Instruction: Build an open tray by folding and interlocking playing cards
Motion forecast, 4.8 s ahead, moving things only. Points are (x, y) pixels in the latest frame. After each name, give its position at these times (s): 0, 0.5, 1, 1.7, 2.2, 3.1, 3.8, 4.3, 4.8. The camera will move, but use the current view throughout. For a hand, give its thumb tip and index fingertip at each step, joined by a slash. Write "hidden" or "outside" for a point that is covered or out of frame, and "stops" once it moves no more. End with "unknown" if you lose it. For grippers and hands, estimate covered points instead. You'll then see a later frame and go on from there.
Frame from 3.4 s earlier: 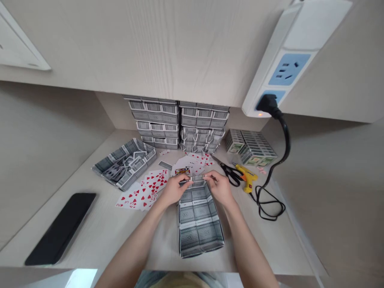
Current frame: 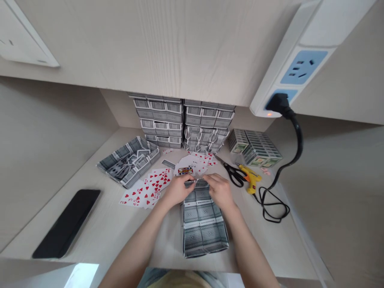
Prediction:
right hand: (212, 185)/(200, 179) (212, 184)/(200, 179) (201, 183)/(196, 184) (202, 182)/(196, 183) (210, 182)/(207, 184) (210, 179)/(206, 181) (205, 182)/(199, 181) (206, 183)/(201, 183) (202, 186)/(200, 185)

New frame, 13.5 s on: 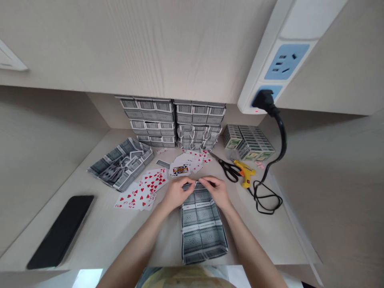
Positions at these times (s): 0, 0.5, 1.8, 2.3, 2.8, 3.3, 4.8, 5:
right hand: (202, 182)/(200, 181) (203, 182)/(200, 179) (214, 179)/(214, 186) (206, 185)/(205, 180) (202, 184)/(198, 185) (201, 183)/(197, 184) (205, 184)/(203, 184) (204, 183)/(204, 185)

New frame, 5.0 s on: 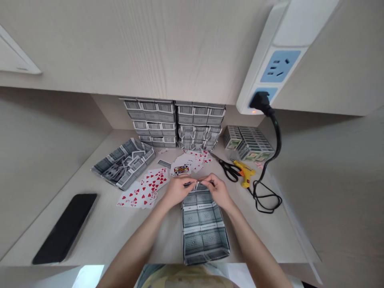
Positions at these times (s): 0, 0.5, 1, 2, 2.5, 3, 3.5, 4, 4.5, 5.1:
open tray of grey playing cards: (204, 225) (203, 225) (194, 207) (194, 207) (194, 207) (194, 207) (194, 207) (194, 207) (195, 208) (195, 213)
grey playing-card storage tray: (124, 163) (124, 163) (124, 163) (124, 163) (128, 164) (129, 171) stops
handful of folded card squares: hidden hidden hidden (124, 164) (131, 166) (133, 168) (138, 163) (187, 202) (194, 209) (194, 209)
left hand: (196, 183)/(198, 184) (196, 184)/(197, 184) (162, 174)/(166, 170) (138, 177)/(143, 171) (136, 171)/(141, 159) (127, 171)/(132, 163) (131, 162)/(122, 151) (175, 180)/(175, 170) (176, 178)/(176, 168) (172, 189)/(177, 180)
right hand: (204, 182)/(204, 184) (200, 181)/(200, 182) (220, 173)/(212, 176) (213, 176)/(209, 179) (212, 176)/(208, 179) (211, 176)/(207, 179) (211, 177)/(207, 180) (212, 177)/(208, 181) (190, 191)/(187, 187) (181, 202)/(180, 202)

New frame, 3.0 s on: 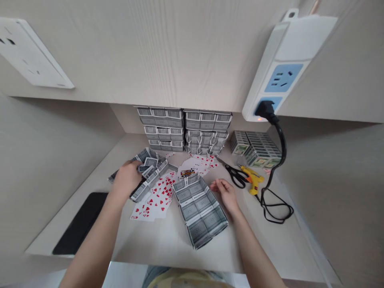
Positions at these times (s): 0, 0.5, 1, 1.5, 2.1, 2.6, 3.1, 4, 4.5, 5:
handful of folded card squares: (143, 170) (148, 165) (193, 205) (200, 212) stops
single folded card square: hidden hidden hidden hidden (188, 203) (211, 182) (199, 178) (195, 179) stops
left hand: (138, 173)/(143, 165) (142, 164)/(135, 153) (182, 183)/(182, 173) (182, 181)/(183, 171) (179, 191)/(184, 183) (190, 181)/(194, 177) (188, 181)/(190, 178) stops
right hand: (218, 181)/(214, 184) (218, 182)/(214, 185) (218, 182)/(214, 185) (197, 195)/(193, 190) (187, 204)/(187, 205) (212, 181)/(211, 183) (202, 179)/(202, 179) (198, 180)/(194, 178) stops

